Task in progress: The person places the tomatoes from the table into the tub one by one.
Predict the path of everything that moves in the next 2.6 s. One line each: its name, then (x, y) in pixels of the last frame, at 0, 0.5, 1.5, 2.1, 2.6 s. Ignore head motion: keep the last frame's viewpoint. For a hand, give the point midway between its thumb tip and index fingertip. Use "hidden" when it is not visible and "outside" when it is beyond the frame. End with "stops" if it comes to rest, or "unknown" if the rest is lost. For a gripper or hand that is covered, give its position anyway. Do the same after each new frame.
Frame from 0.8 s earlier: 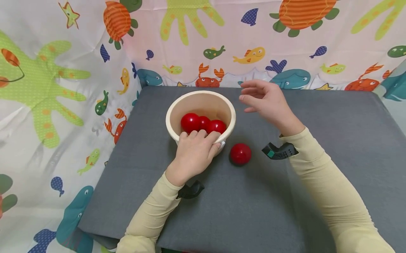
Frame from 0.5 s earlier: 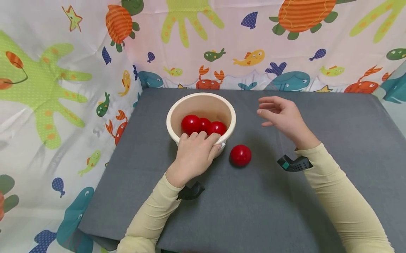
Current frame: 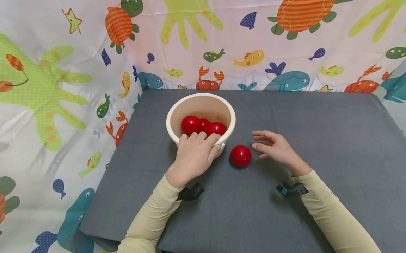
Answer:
red tomato: (240, 156) (240, 156) (251, 110) (215, 97) (206, 114)
right hand: (253, 139) (241, 149) (254, 103) (216, 90) (207, 106)

